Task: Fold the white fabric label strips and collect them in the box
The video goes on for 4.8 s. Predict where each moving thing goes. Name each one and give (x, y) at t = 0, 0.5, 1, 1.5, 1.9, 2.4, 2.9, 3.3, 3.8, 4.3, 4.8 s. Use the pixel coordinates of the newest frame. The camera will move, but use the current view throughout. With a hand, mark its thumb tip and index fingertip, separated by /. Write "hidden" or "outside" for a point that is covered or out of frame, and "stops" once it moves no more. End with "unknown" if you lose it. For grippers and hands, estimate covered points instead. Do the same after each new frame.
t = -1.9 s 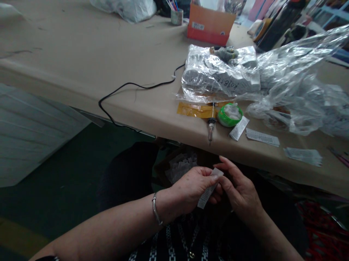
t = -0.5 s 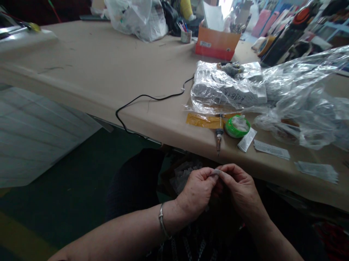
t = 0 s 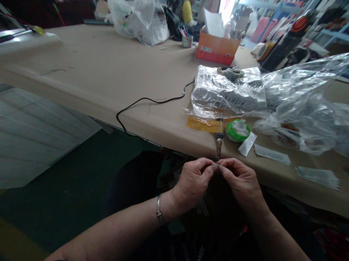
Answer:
white fabric label strip: hidden hidden hidden (246, 148) (235, 180) (230, 188) (236, 191) (238, 195) (234, 197) (234, 199) (236, 200)
white fabric label strip: hidden hidden hidden hidden hidden hidden (268, 175) (238, 197) hidden hidden hidden
white fabric label strip: hidden hidden hidden hidden hidden hidden hidden hidden hidden (312, 175) (257, 196)
left hand: (216, 167)/(219, 171) (216, 163)/(219, 169) (216, 162)/(219, 168) (210, 171)/(213, 173) (245, 172)/(244, 179) (243, 178)/(242, 182) (245, 180)/(250, 187) (257, 189)/(258, 192) (242, 184)/(246, 192) (243, 186)/(246, 194) (247, 188)/(249, 196)
right hand: (219, 167)/(219, 170) (220, 164)/(220, 165) (221, 166)/(220, 165) (246, 164)/(245, 155) (244, 193)/(236, 193) (264, 167)/(269, 152) (268, 182)/(262, 178) (242, 201)/(235, 201) (293, 185)/(314, 171) (311, 191)/(306, 187) (267, 215)/(263, 213)

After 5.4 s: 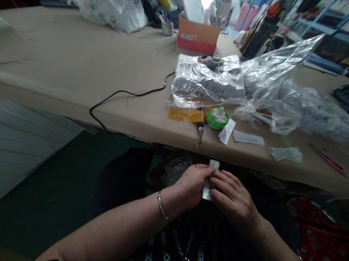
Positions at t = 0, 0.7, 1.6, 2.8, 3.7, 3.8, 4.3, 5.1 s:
white fabric label strip: (210, 179) (212, 197) (203, 219) (198, 178) (198, 153) (198, 152) (199, 152) hidden
left hand: (219, 168)/(217, 173) (226, 184)/(229, 195) (219, 207)/(219, 223) (204, 184)/(207, 190) (196, 153)/(199, 157) (196, 152)/(200, 157) (196, 149)/(200, 155) (190, 166)/(194, 169)
right hand: (216, 195)/(210, 194) (230, 195)/(217, 172) (213, 213)/(208, 190) (202, 179)/(205, 184) (202, 153)/(201, 155) (202, 153)/(201, 155) (202, 151)/(201, 154) (233, 136)/(235, 138)

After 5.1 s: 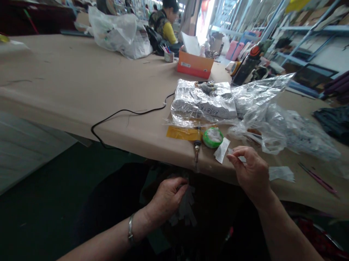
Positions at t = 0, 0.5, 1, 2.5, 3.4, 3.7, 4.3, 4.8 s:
white fabric label strip: hidden (224, 165) (215, 191) (217, 203) (214, 202) (212, 206) (214, 242) (207, 253)
white fabric label strip: hidden hidden hidden (275, 174) (213, 202) hidden hidden hidden
left hand: (188, 186)/(191, 189) (214, 186)/(217, 191) (218, 180)/(221, 184) (221, 189)/(225, 194) (222, 192)/(223, 196) (221, 193)/(224, 198) (230, 229)/(230, 248) (224, 238)/(222, 257)
right hand: (228, 156)/(230, 158) (228, 179)/(221, 176) (231, 173)/(235, 159) (273, 188)/(274, 175) (220, 216)/(211, 212) (219, 225)/(217, 210) (228, 242)/(214, 222) (218, 240)/(211, 212)

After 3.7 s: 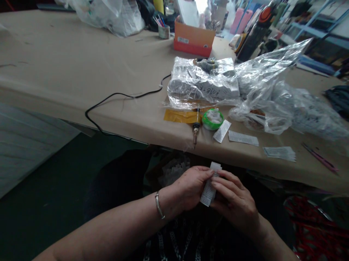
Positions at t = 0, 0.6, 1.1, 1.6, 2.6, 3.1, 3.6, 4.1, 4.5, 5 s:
white fabric label strip: (210, 184) (210, 214) (204, 222) (201, 231) (192, 210) (186, 183) (190, 207) (189, 189) (191, 173) (193, 157)
left hand: (219, 172)/(221, 176) (226, 202)/(226, 218) (220, 210)/(218, 226) (221, 219)/(220, 231) (206, 200)/(204, 214) (198, 171)/(198, 181) (207, 197)/(203, 207) (202, 181)/(199, 195) (198, 174)/(198, 189) (191, 155)/(195, 160)
right hand: (216, 200)/(215, 187) (224, 214)/(211, 198) (215, 212)/(209, 189) (211, 220)/(206, 201) (200, 190)/(203, 195) (196, 167)/(194, 167) (201, 201)/(194, 192) (197, 181)/(196, 177) (194, 170)/(196, 174) (195, 156)/(196, 159)

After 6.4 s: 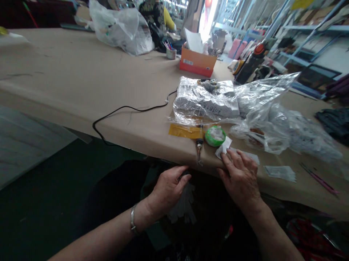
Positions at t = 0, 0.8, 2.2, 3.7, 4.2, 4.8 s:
white fabric label strip: (223, 149) (214, 191) (215, 199) (212, 200) (213, 222) (207, 251)
left hand: (189, 176)/(191, 170) (220, 180)/(223, 183) (221, 185)/(224, 190) (221, 183)/(219, 193) (225, 208)/(228, 215) (230, 240)/(224, 254)
right hand: (220, 167)/(223, 156) (232, 172)/(239, 157) (266, 184)/(278, 170) (218, 213)/(212, 214) (229, 220)/(215, 192) (224, 246)/(207, 231)

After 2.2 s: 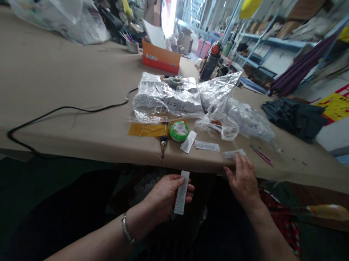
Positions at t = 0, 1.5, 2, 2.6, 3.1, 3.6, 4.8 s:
white fabric label strip: (182, 193) (177, 195) (176, 216) (169, 246) (164, 251) (162, 255) (159, 178)
left hand: (187, 178)/(190, 182) (183, 177)/(183, 186) (186, 199)/(191, 205) (188, 228)/(185, 243) (180, 231)/(181, 243) (183, 238)/(179, 247) (157, 179)/(162, 182)
right hand: (225, 168)/(232, 155) (183, 206)/(178, 208) (192, 209)/(181, 187) (183, 236)/(171, 227) (177, 232)/(171, 214) (174, 237)/(168, 218) (160, 178)/(162, 180)

